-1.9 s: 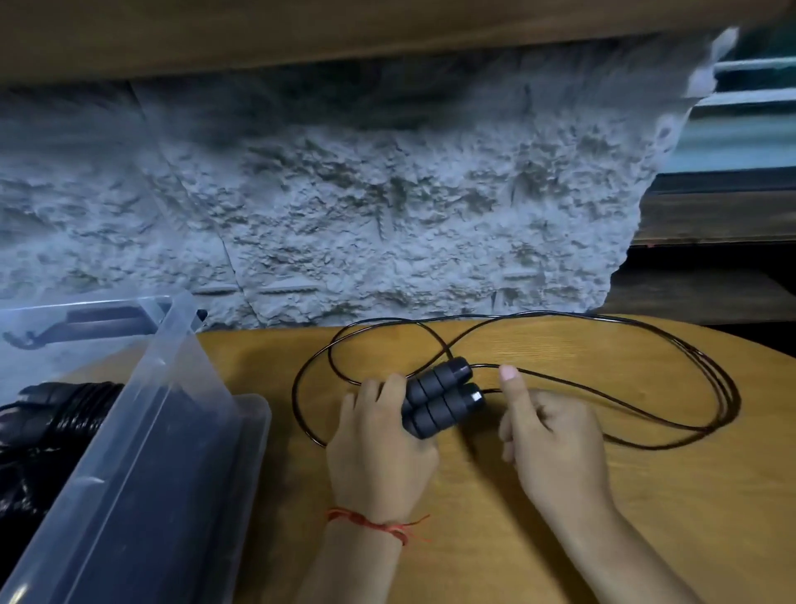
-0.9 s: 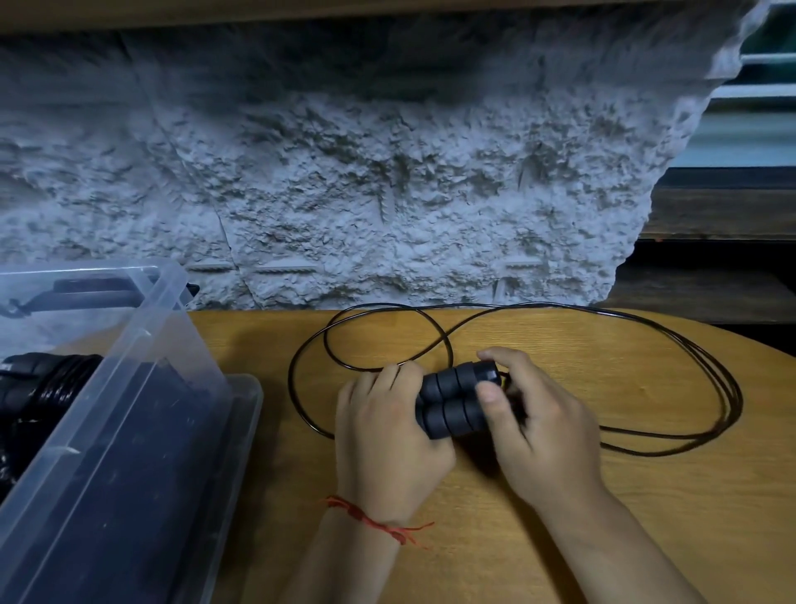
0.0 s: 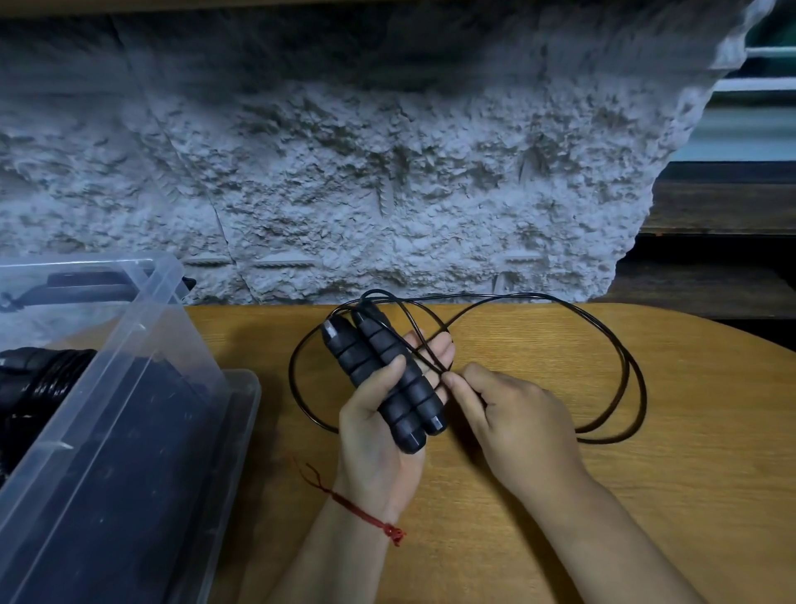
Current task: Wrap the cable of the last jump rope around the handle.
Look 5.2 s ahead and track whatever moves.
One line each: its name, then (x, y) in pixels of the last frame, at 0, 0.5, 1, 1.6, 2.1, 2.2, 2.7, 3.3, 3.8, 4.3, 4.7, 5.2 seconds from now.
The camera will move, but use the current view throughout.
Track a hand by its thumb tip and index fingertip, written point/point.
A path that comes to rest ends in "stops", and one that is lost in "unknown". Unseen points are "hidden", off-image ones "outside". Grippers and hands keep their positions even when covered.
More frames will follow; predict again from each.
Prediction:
black jump rope with foam handles: (384, 374) (356, 366) (368, 370) (353, 358) (406, 356) (409, 360) (463, 377) (525, 460) (517, 433) (478, 394) (436, 373) (411, 365)
left hand: (406, 362)/(423, 338) (383, 360)/(393, 333) (402, 368)/(411, 344) (381, 343)/(380, 354) (406, 377)/(410, 349) (418, 366)/(413, 338) (448, 373)/(470, 372) (486, 438)/(472, 462) (466, 406)/(502, 368) (442, 381)/(476, 370) (402, 388)/(441, 369) (379, 367)/(404, 371)
right hand: (452, 379)/(474, 403) (439, 415)/(472, 437) (436, 394)/(439, 408) (459, 398)/(490, 411) (448, 382)/(479, 376) (453, 381)/(484, 375) (465, 391)/(485, 375) (460, 431)/(488, 425) (502, 389)/(505, 397) (472, 399)/(468, 413) (444, 405)/(438, 415) (432, 437)/(472, 454)

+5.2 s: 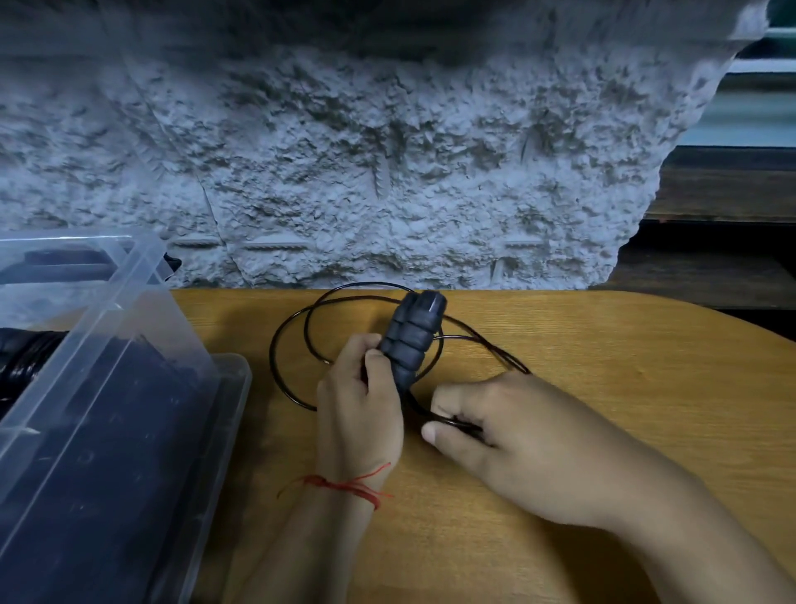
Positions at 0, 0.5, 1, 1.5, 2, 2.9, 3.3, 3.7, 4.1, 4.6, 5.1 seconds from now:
black jump rope with foam handles: (404, 351) (467, 377) (530, 466) (523, 457) (424, 366) (430, 346) (376, 336) (437, 354) (390, 340) (431, 362) (492, 404)
left hand: (371, 354)/(397, 358) (447, 385)/(471, 362) (501, 435)/(487, 449) (468, 409)/(492, 383) (421, 355)/(448, 360) (454, 358)/(455, 357) (392, 318)/(421, 340) (478, 385)/(428, 324) (413, 352)/(393, 328) (460, 369)/(427, 341) (469, 379)/(479, 374)
right hand: (425, 425)/(465, 443) (467, 412)/(477, 414) (492, 427)/(507, 416) (483, 383)/(495, 377) (466, 372)/(458, 363) (459, 375)/(467, 404) (468, 360)/(476, 365) (483, 344)/(493, 369) (435, 384)/(438, 411) (471, 374)/(470, 387) (489, 366)/(492, 353)

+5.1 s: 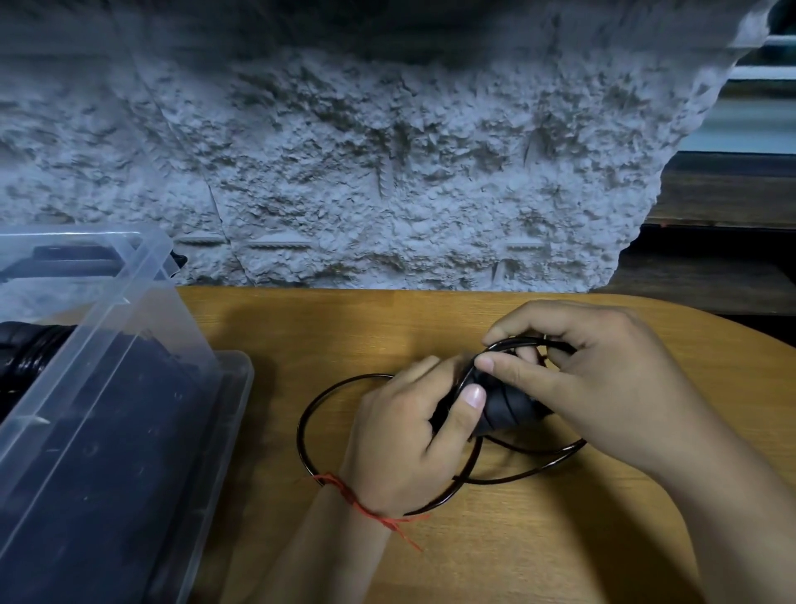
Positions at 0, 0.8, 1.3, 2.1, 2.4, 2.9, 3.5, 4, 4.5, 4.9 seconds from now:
black jump rope with foam handles: (491, 401) (483, 406) (426, 348) (401, 342) (374, 337) (389, 347) (415, 346) (473, 397) (521, 432) (460, 376)
left hand: (469, 377)/(479, 372) (428, 371)/(464, 362) (463, 357)/(436, 351) (420, 366)/(406, 324) (408, 346)/(388, 338) (424, 349)/(413, 352) (436, 355)/(400, 346) (499, 398)/(480, 377) (489, 404)/(501, 409) (426, 346)/(459, 358)
right hand: (488, 363)/(492, 351) (469, 372)/(483, 386) (459, 360)/(460, 382) (425, 401)/(446, 409) (447, 403)/(460, 419) (475, 389)/(460, 394) (464, 411)/(469, 420) (479, 360)/(479, 377) (490, 377)/(512, 383) (469, 359)/(481, 387)

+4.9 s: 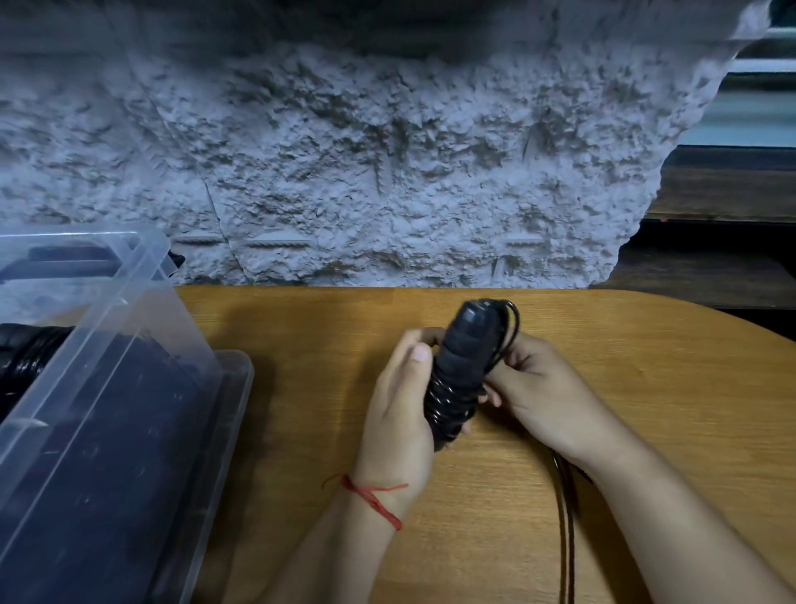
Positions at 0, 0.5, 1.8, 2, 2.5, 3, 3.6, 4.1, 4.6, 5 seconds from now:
black jump rope with foam handles: (461, 374) (426, 358) (474, 386) (505, 418) (470, 410) (422, 364) (415, 352) (425, 349) (478, 400) (515, 428)
left hand: (427, 344)/(460, 355) (414, 338)/(435, 341) (475, 376)/(478, 356) (473, 381)/(489, 388) (437, 363)/(474, 351) (390, 325)/(452, 347) (420, 331)/(441, 335) (456, 365)/(429, 326) (507, 403)/(487, 377) (501, 406)/(493, 409)
right hand: (470, 356)/(482, 384) (480, 370)/(488, 391) (504, 385)/(510, 393) (509, 363)/(493, 324) (507, 356)/(479, 321) (492, 354)/(503, 380) (484, 374)/(498, 378) (470, 381)/(480, 381) (477, 385)/(507, 385) (500, 380)/(510, 374)

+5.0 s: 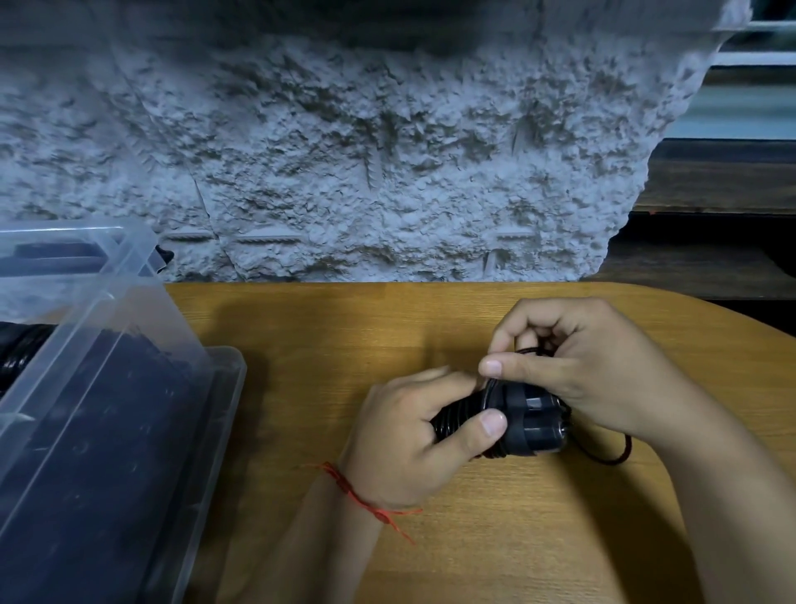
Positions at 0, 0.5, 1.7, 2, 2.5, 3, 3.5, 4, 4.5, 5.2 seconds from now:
black jump rope with foam handles: (504, 417) (490, 394) (432, 385) (450, 434) (467, 370) (461, 373) (452, 376) (447, 379) (462, 378) (469, 385)
left hand: (490, 396)/(483, 400) (465, 357)/(480, 356) (413, 327)/(482, 377) (459, 366)/(507, 428) (432, 360)/(432, 342) (438, 356)/(438, 364) (437, 354)/(439, 369) (432, 356)/(436, 369) (448, 376)/(457, 359) (463, 412)/(428, 394)
right hand: (487, 370)/(498, 364) (471, 348)/(505, 371) (464, 353)/(470, 362) (468, 361)/(454, 356) (496, 339)/(498, 337) (476, 358)/(479, 352) (492, 363)/(490, 364) (489, 373)/(481, 357) (474, 363)/(473, 347) (474, 403)/(434, 360)

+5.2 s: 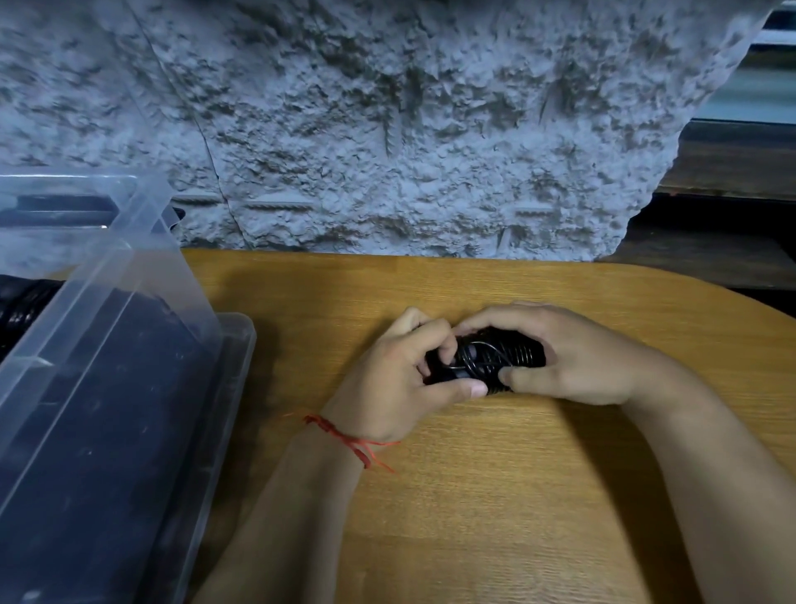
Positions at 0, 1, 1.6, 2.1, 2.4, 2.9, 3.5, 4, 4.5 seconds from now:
black jump rope with foam handles: (488, 359) (503, 355) (495, 334) (485, 353) (485, 348) (499, 292) (512, 256) hidden hidden
left hand: (480, 385)/(445, 366) (454, 323)/(429, 345) (459, 332)/(433, 331) (452, 315)/(437, 333) (462, 323)/(451, 319) (412, 283)/(416, 304) (483, 228)/(490, 202) unknown
right hand: (492, 376)/(451, 332) (486, 358)/(462, 333) (471, 340)/(472, 308) (478, 306)/(466, 330) (481, 298)/(477, 329) (513, 251)/(492, 255) (608, 106)/(500, 120) unknown

